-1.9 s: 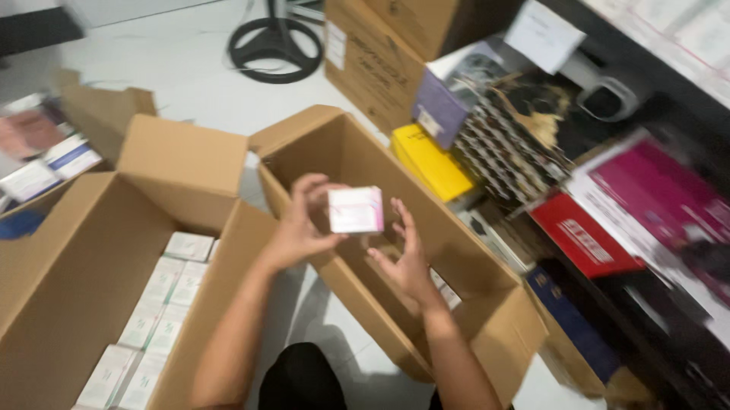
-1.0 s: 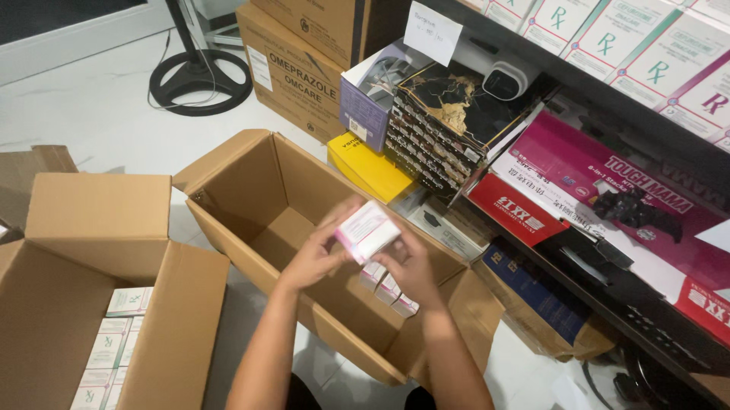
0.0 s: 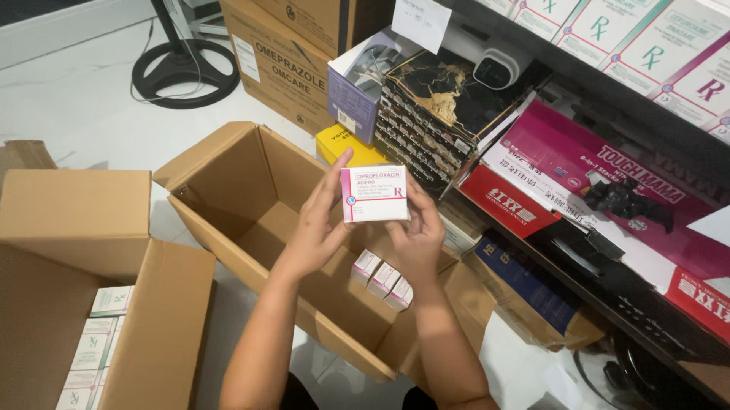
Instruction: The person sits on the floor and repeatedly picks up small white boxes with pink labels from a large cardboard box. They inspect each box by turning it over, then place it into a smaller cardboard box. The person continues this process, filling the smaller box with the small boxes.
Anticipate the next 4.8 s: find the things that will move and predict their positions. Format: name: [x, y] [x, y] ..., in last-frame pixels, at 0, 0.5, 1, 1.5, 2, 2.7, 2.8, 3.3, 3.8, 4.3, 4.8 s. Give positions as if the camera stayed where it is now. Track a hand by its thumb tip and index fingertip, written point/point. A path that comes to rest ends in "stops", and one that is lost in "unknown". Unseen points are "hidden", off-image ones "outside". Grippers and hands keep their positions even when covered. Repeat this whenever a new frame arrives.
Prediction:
white and pink medicine box: [375, 194] [332, 212] [345, 238] [355, 250] stops
white and pink medicine box: hidden hidden hidden hidden hidden [167, 270] [164, 277] [114, 251] [333, 206] [355, 179] [375, 191]
left hand: [361, 219]/[340, 154] [335, 229]/[318, 200] [351, 240]/[333, 231] [359, 254]/[347, 240] [223, 224]/[224, 202] [189, 315]/[172, 283] [186, 320]/[162, 286] [90, 252]/[74, 215] [299, 203]/[312, 187] [360, 210]/[340, 175] [357, 211]/[343, 173]
right hand: [381, 215]/[401, 185] [374, 225]/[378, 205] [374, 225]/[378, 209] [375, 226]/[377, 211] [367, 229]/[368, 215] [360, 242]/[357, 228] [359, 243]/[357, 229] [347, 248]/[345, 233] [342, 226]/[377, 174] [360, 207]/[385, 166] [398, 199]/[390, 164]

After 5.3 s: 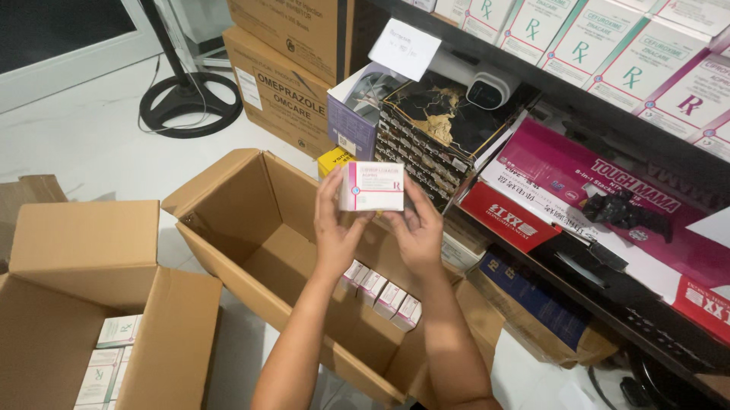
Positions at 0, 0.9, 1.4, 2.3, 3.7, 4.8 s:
white and pink medicine box: [373, 187] [380, 166] [381, 170] [334, 265] hidden [336, 264]
white and pink medicine box: hidden hidden hidden hidden [174, 326] [99, 314]
left hand: [374, 210]/[343, 172] [370, 197]/[341, 151] [369, 199]/[339, 151] [319, 255]/[316, 231] [165, 331]/[161, 320] [114, 329]/[85, 313]
right hand: [385, 213]/[403, 176] [391, 196]/[415, 153] [390, 196]/[416, 151] [338, 259]/[330, 250] [145, 310]/[153, 306] [89, 290]/[76, 286]

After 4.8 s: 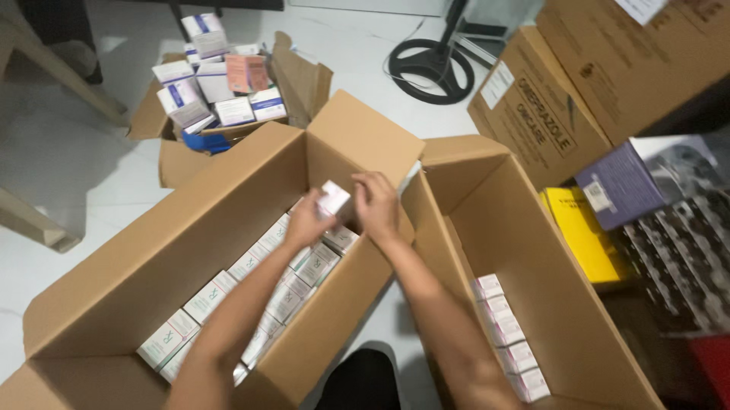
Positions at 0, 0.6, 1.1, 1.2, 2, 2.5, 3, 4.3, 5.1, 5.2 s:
white and pink medicine box: [333, 200] [592, 256] [714, 342] [715, 347] outside outside [619, 275] [499, 272] outside outside
left hand: [336, 219]/[325, 192] [550, 273]/[555, 221] [637, 336]/[662, 278] [636, 341]/[665, 283] [643, 354]/[685, 299] [683, 375]/outside [578, 283]/[577, 239] [497, 277]/[487, 256] outside unknown
right hand: [361, 186]/[357, 177] [573, 268]/[590, 251] [630, 342]/[679, 322] [630, 341]/[683, 325] [644, 357]/[711, 354] [693, 378]/outside [597, 317]/[639, 298] [576, 325]/[597, 311] unknown

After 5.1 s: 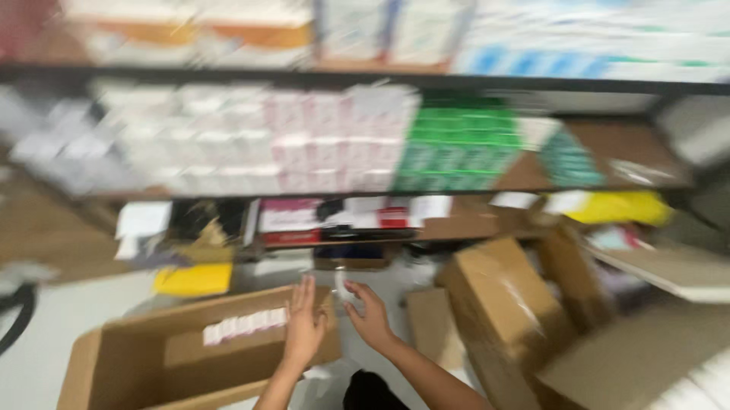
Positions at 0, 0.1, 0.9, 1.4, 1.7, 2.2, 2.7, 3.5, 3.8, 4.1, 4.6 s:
left hand: [322, 316]/[309, 279] [349, 320]/[342, 283] outside outside outside outside outside outside outside outside outside
right hand: [347, 305]/[347, 284] [376, 310]/[379, 288] outside outside outside outside outside outside outside outside outside

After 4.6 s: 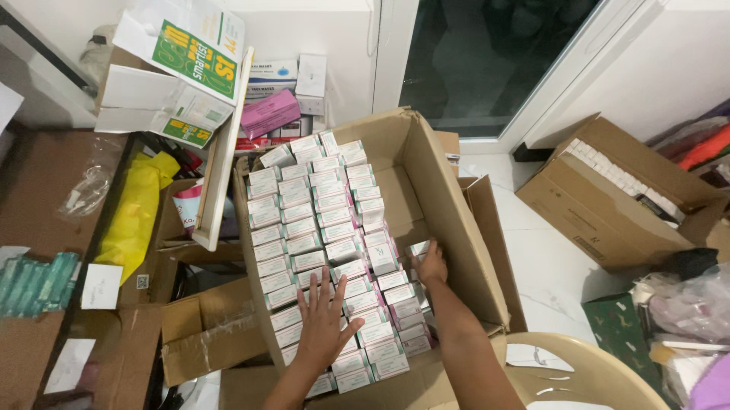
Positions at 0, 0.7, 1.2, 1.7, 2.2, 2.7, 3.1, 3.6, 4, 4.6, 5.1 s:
white and green medicine box: [419, 249] [432, 274] stops
small white medicine box: [392, 280] [388, 288] [401, 273] [405, 257] [420, 264] [409, 249] [426, 256] [433, 258] stops
white and pink medicine box: hidden hidden hidden hidden hidden hidden [386, 271] [379, 264] [393, 264] [404, 287] [383, 286]
left hand: [364, 319]/[342, 277] [371, 323]/[352, 281] [385, 322]/[371, 280] [397, 276]/[399, 253] [382, 275]/[384, 264] [386, 259]/[388, 252] [379, 257]/[386, 249] [370, 257]/[379, 243] [380, 269]/[384, 251] [396, 302]/[382, 257] [381, 295]/[367, 261]
right hand: [408, 256]/[432, 235] [385, 309]/[377, 281] [396, 287]/[395, 262] [403, 274]/[404, 250] [384, 275]/[386, 251] [403, 266]/[418, 253] [392, 260]/[394, 248] [371, 279]/[391, 251] [389, 267]/[409, 246] [431, 276]/[436, 239] [406, 290]/[410, 246]

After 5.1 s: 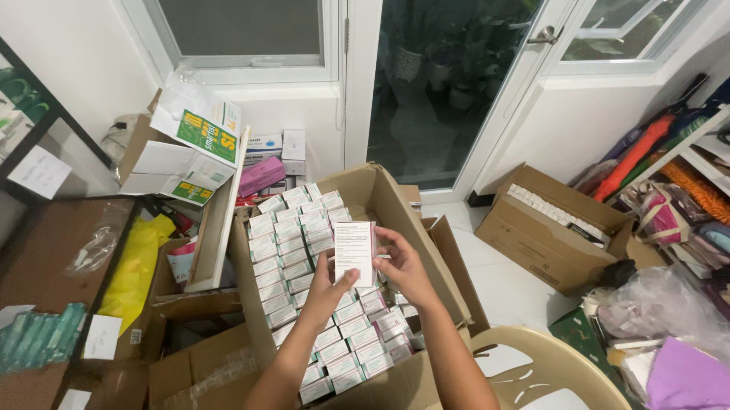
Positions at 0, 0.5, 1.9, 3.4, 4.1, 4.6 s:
white and pink medicine box: [354, 254] [366, 244] [379, 211] [362, 204] [332, 232] [184, 232]
white and pink medicine box: hidden hidden [385, 325] [388, 309] [388, 228] [274, 180]
left hand: [355, 270]/[344, 250] [365, 282]/[340, 233] [379, 236]/[351, 179] [353, 227]/[332, 169] [327, 249]/[304, 195] [207, 254]/[146, 209]
right hand: [373, 260]/[374, 229] [388, 262]/[390, 222] [392, 235]/[405, 180] [391, 315]/[405, 283] [387, 257]/[395, 197] [245, 242]/[308, 173]

